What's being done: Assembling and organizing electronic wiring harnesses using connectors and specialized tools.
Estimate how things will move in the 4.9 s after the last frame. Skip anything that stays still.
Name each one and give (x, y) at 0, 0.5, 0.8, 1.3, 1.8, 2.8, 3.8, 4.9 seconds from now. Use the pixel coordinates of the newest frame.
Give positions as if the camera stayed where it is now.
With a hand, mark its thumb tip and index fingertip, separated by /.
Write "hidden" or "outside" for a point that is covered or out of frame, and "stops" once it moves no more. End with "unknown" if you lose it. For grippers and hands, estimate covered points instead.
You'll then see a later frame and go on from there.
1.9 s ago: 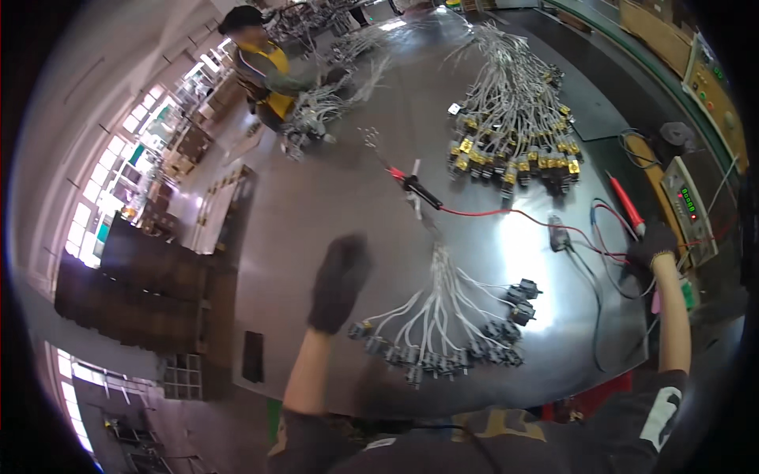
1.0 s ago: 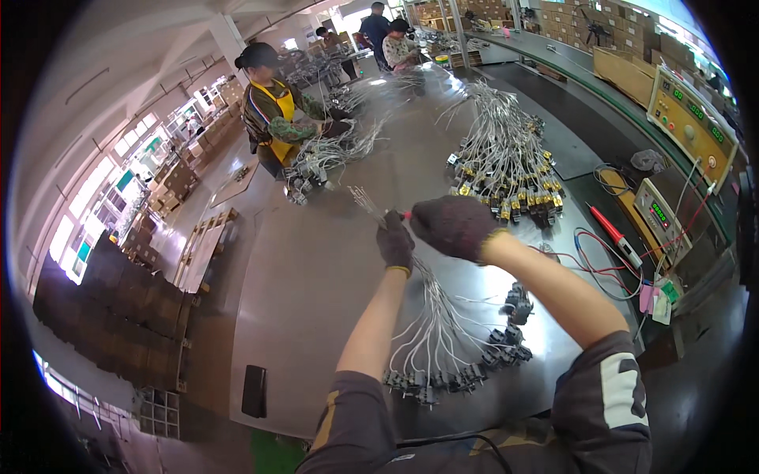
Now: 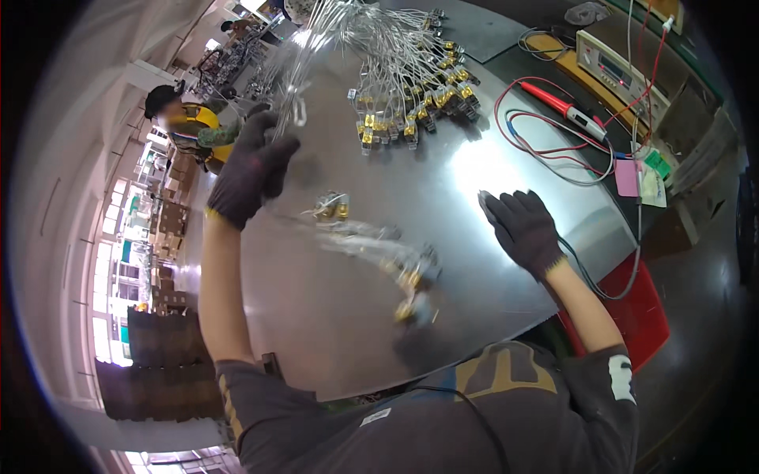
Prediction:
bundle of white wires with connectors: (338, 237) (399, 53) (391, 63) hidden hidden hidden hidden hidden
bundle of white wires with connectors: hidden hidden hidden hidden hidden (383, 369) (397, 385) (292, 434)
grey test plug with cable: (487, 204) (500, 212) (522, 184) stops
left hand: (293, 142)/(288, 131) (386, 30)/(343, 31) (381, 149)/(352, 123) (348, 380)/(343, 380) (396, 424)/(395, 421) (376, 340)/(380, 345) (395, 386)/(405, 388) outside
right hand: (502, 220)/(491, 195) (523, 192)/(515, 175) (456, 154)/(450, 126) (392, 141)/(398, 116) (360, 341)/(353, 336) (325, 388)/(323, 388) (328, 391)/(323, 392) (405, 406)/(411, 400)

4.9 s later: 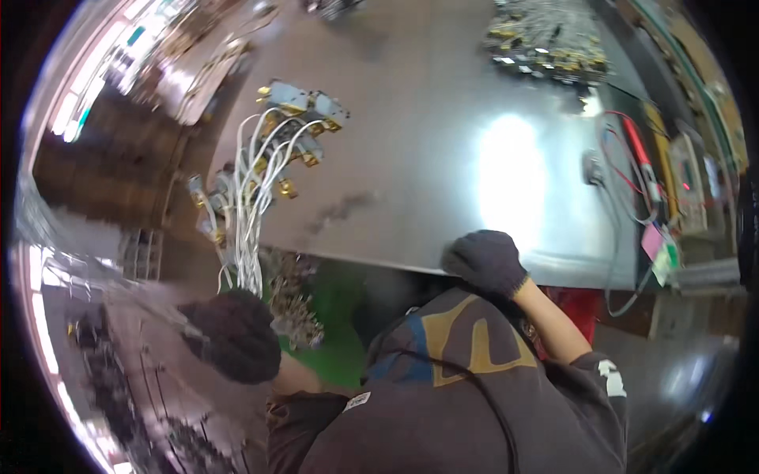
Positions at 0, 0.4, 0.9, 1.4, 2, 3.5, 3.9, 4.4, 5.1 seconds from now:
bundle of white wires with connectors: (247, 225) (477, 101) (481, 92) (469, 106) (472, 82) (465, 81) (449, 94) (455, 85) (445, 86)
single white wire with connector: hidden (419, 86) (465, 40) (473, 46) (480, 42) (494, 47) (498, 44) (500, 51) (496, 53)
left hand: (190, 334)/(187, 314) (440, 132)/(438, 134) (418, 86)/(412, 87) (397, 68)/(395, 75) (404, 59)/(405, 65) (411, 41)/(416, 50) (413, 35)/(419, 45) (412, 40)/(417, 47) (404, 37)/(411, 46)
right hand: (451, 264)/(460, 261) (568, 219)/(572, 228) (547, 165)/(562, 144) (500, 179)/(505, 160) (495, 158)/(502, 129) (524, 109)/(522, 96) (522, 120)/(533, 111) (492, 137)/(515, 110) (501, 121)/(501, 111)

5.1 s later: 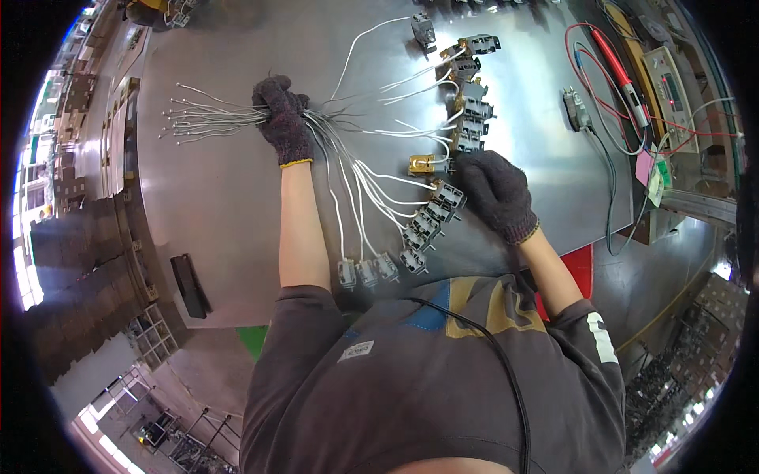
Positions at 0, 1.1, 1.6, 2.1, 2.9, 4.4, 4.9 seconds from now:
bundle of white wires with connectors: (362, 148) (372, 146) (370, 150) (389, 147) (362, 160) (413, 271) (481, 235)
single white wire with connector: (423, 32) (419, 22) (437, 35) (460, 35) (446, 24) (577, 171) (581, 138)
left hand: (262, 80)/(281, 83) (268, 80)/(282, 80) (272, 73)/(291, 75) (297, 65)/(310, 71) (279, 61)/(291, 76) (349, 138)/(312, 118) (553, 201)/(577, 132)
right hand: (464, 176)/(462, 158) (484, 119)/(476, 102) (470, 128)/(475, 107) (519, 104)/(520, 63) (443, 33)/(464, 27) (593, 175)/(577, 172) (581, 141)/(570, 124)

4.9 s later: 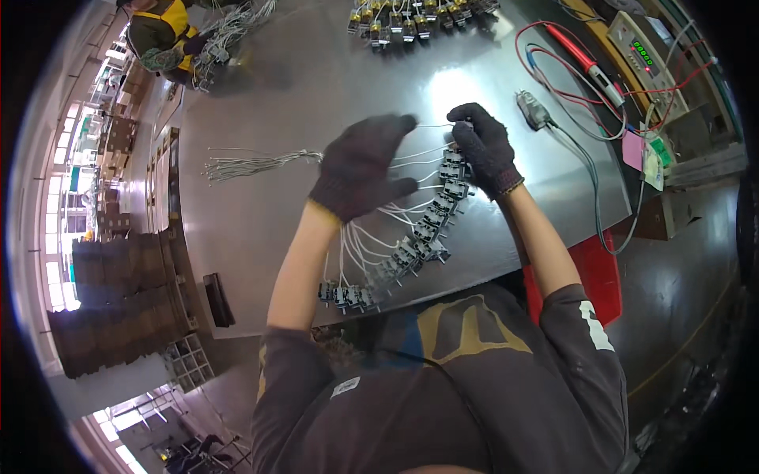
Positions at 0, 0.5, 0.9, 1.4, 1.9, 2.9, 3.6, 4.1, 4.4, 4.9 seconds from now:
bundle of white wires with connectors: (377, 225) (374, 196) (378, 198) (368, 201) (369, 201) (377, 196) (374, 196) (366, 196) (366, 196) (355, 196)
grey test plug with cable: (533, 110) (533, 110) (527, 106) (505, 124) (495, 122) (483, 129) (481, 130) (489, 80) (494, 86) (494, 86)
single white wire with connector: (463, 126) (448, 106) (445, 103) (436, 105) (433, 105) (442, 97) (438, 96) (452, 83) (456, 93) (457, 170)
left hand: (414, 183)/(413, 120) (426, 154)/(440, 94) (414, 149)/(435, 98) (405, 151)/(422, 108) (402, 151)/(424, 107) (411, 143)/(434, 97) (411, 142)/(432, 94) (404, 143)/(415, 92) (298, 160)/(292, 154) (316, 94)/(321, 94)
right hand: (454, 127)/(454, 118) (445, 98)/(442, 91) (495, 95)/(507, 77) (453, 101)/(460, 85) (453, 104)/(451, 81) (465, 91)/(453, 76) (465, 91)/(447, 74) (472, 56)/(473, 36) (455, 104)/(446, 82) (462, 176)/(458, 166)

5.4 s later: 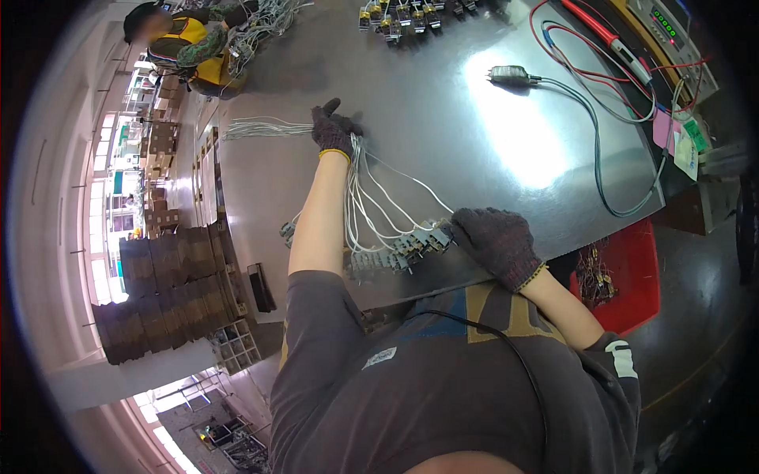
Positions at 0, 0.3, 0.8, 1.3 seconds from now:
single white wire with connector: (463, 220) (492, 262) (503, 282) (510, 290)
left hand: (314, 106)/(337, 99) (308, 115)/(326, 108) (338, 105)/(341, 97) (350, 103)/(352, 89)
right hand: (456, 228)/(464, 222) (491, 267)/(495, 264) (505, 296)/(510, 290) (513, 307)/(517, 297)

